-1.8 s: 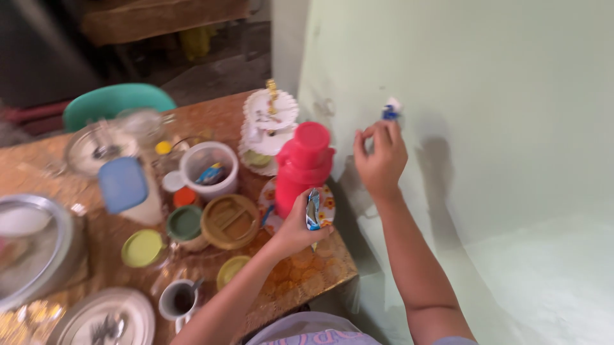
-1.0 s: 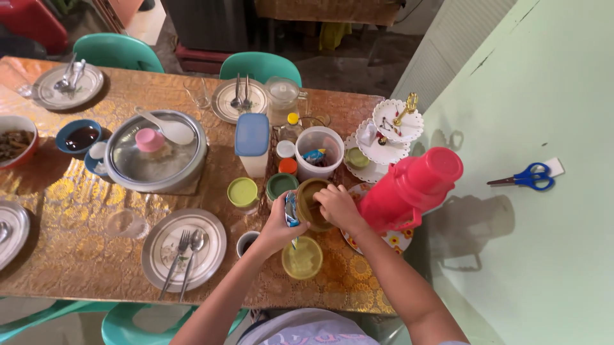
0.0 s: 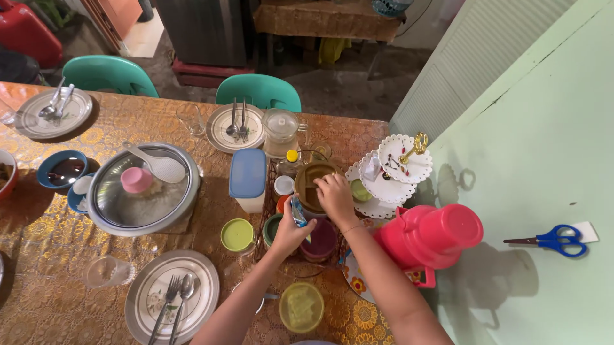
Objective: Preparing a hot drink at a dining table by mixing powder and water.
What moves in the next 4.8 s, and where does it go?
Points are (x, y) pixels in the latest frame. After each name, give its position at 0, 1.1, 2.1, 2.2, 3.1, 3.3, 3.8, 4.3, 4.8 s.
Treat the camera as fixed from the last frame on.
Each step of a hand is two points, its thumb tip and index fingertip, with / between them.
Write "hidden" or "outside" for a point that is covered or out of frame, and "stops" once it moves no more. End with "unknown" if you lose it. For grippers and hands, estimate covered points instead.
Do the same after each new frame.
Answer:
blue powder sachet: (298, 212) (300, 210) (295, 219) (286, 230) (212, 302) (217, 303) (230, 303) (235, 304) (239, 305)
metal teaspoon: (267, 296) (267, 296) (267, 296) (267, 296) (266, 306) (262, 305) (260, 323) (245, 332) (267, 323)
left hand: (315, 221)/(298, 194) (316, 216)/(301, 194) (309, 233)/(290, 197) (299, 243)/(282, 206) (233, 311)/(208, 284) (238, 314)/(215, 285) (244, 317)/(226, 285) (248, 320)/(230, 284) (247, 318)/(232, 286)
right hand: (318, 188)/(315, 181) (322, 177)/(321, 171) (304, 207)/(315, 210) (291, 229)/(301, 229) (266, 315)/(264, 292) (260, 313)/(259, 299) (282, 325)/(275, 319) (256, 331)/(247, 324) (272, 320)/(263, 317)

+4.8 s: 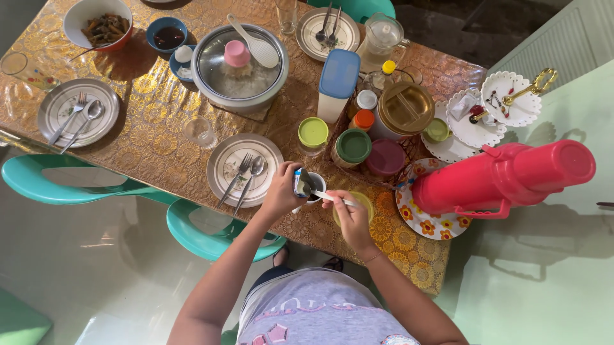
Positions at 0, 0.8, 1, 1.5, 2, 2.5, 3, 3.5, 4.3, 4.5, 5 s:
blue powder sachet: (302, 184) (311, 185) (309, 183) (290, 177) (288, 173) (325, 157) (363, 111) (365, 110) (367, 109) (365, 107) (370, 102)
round gold canister lid: (406, 107) (406, 107) (406, 107) (406, 107) (406, 107) (406, 107) (389, 99) (391, 107) (398, 105) (402, 105) (379, 163)
metal teaspoon: (331, 197) (342, 188) (344, 188) (338, 186) (331, 197) (303, 195) stops
left hand: (306, 197)/(300, 166) (311, 203)/(311, 169) (306, 199)/(307, 166) (295, 193)/(289, 162) (299, 188)/(285, 156) (337, 174)/(331, 136) (375, 122)/(364, 95) (375, 123)/(371, 103) (378, 122)/(375, 99) (375, 122)/(372, 104) (384, 118)/(377, 91)
right hand: (334, 199)/(325, 195) (350, 187)/(339, 184) (352, 188)/(341, 185) (362, 190)/(351, 187) (335, 204)/(327, 193) (370, 152)/(369, 145) (388, 108)/(396, 91) (400, 113)/(395, 100) (404, 114)/(404, 105) (417, 109)/(408, 103) (385, 172)/(377, 158)

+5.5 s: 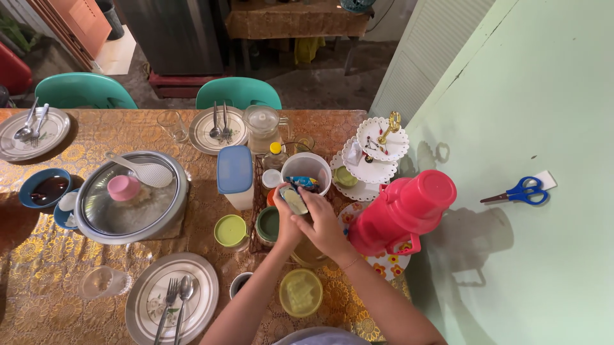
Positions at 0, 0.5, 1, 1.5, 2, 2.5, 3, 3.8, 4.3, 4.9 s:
blue powder sachet: (293, 199) (307, 213) (305, 223) (309, 219) (303, 214) (299, 178) (294, 179) (295, 180) hidden hidden
round gold canister lid: (309, 249) (309, 249) (309, 249) (309, 249) (309, 249) (309, 249) (309, 249) (309, 207) (299, 173) (300, 173)
left hand: (310, 205)/(285, 183) (302, 212)/(299, 195) (293, 212)/(301, 205) (298, 216)/(304, 198) (292, 207)/(296, 201) (284, 185)/(279, 160) (281, 196)/(282, 191) (279, 198)/(268, 177) (297, 203)/(275, 177) (300, 204)/(274, 175)
right hand: (294, 217)/(301, 189) (315, 206)/(309, 198) (322, 219)/(314, 208) (319, 217)/(319, 212) (320, 209)/(313, 202) (314, 174)/(312, 172) (306, 175)/(304, 171) (316, 210)/(309, 200) (295, 177)/(293, 167) (295, 171)/(297, 162)

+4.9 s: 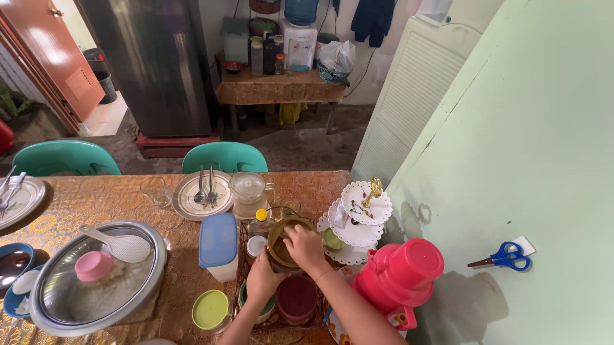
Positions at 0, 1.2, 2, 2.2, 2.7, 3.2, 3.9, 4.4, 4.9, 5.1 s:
round gold canister lid: (290, 242) (290, 246) (288, 248) (289, 251) (286, 257) (286, 257) (286, 257) (286, 257) hidden hidden
thin blue wrapper strip: hidden hidden hidden hidden hidden (325, 323) outside outside outside outside
left hand: (290, 275)/(262, 243) (291, 275)/(268, 249) (290, 276)/(268, 254) (289, 278)/(270, 257) (283, 284)/(270, 254) (321, 344)/(321, 321) outside outside outside outside
right hand: (285, 240)/(286, 229) (288, 231)/(297, 229) (296, 252)/(292, 241) (295, 252)/(294, 236) (326, 297)/(326, 283) outside/(318, 328) outside/(320, 341) outside outside outside

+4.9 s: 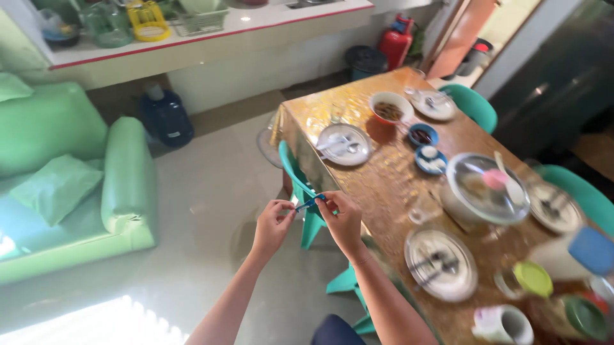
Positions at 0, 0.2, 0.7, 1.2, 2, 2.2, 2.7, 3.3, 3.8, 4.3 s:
thin blue wrapper strip: (309, 202) (289, 168) (256, 107) (211, 48) outside outside outside outside outside outside
left hand: (293, 211)/(294, 209) (275, 177)/(276, 176) (239, 114)/(239, 114) (195, 55)/(196, 56) (247, 6)/(248, 8) outside outside outside outside outside
right hand: (318, 199)/(321, 197) (297, 164)/(299, 161) (264, 101)/(265, 100) (219, 42)/(220, 41) outside outside outside outside outside outside

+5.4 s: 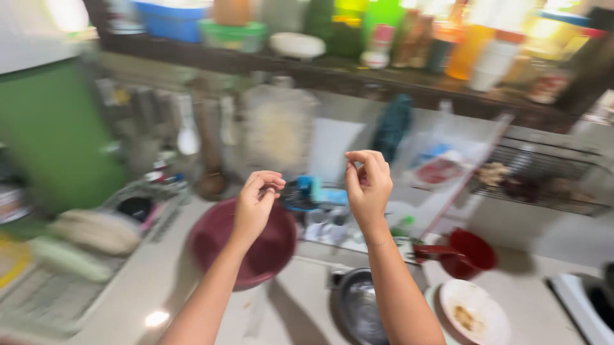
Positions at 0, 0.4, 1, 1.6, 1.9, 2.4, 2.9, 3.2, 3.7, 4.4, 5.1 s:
left hand: (271, 189)/(280, 184) (66, 298)/(77, 281) unknown
right hand: (350, 163)/(349, 158) (188, 229)/(182, 217) outside unknown

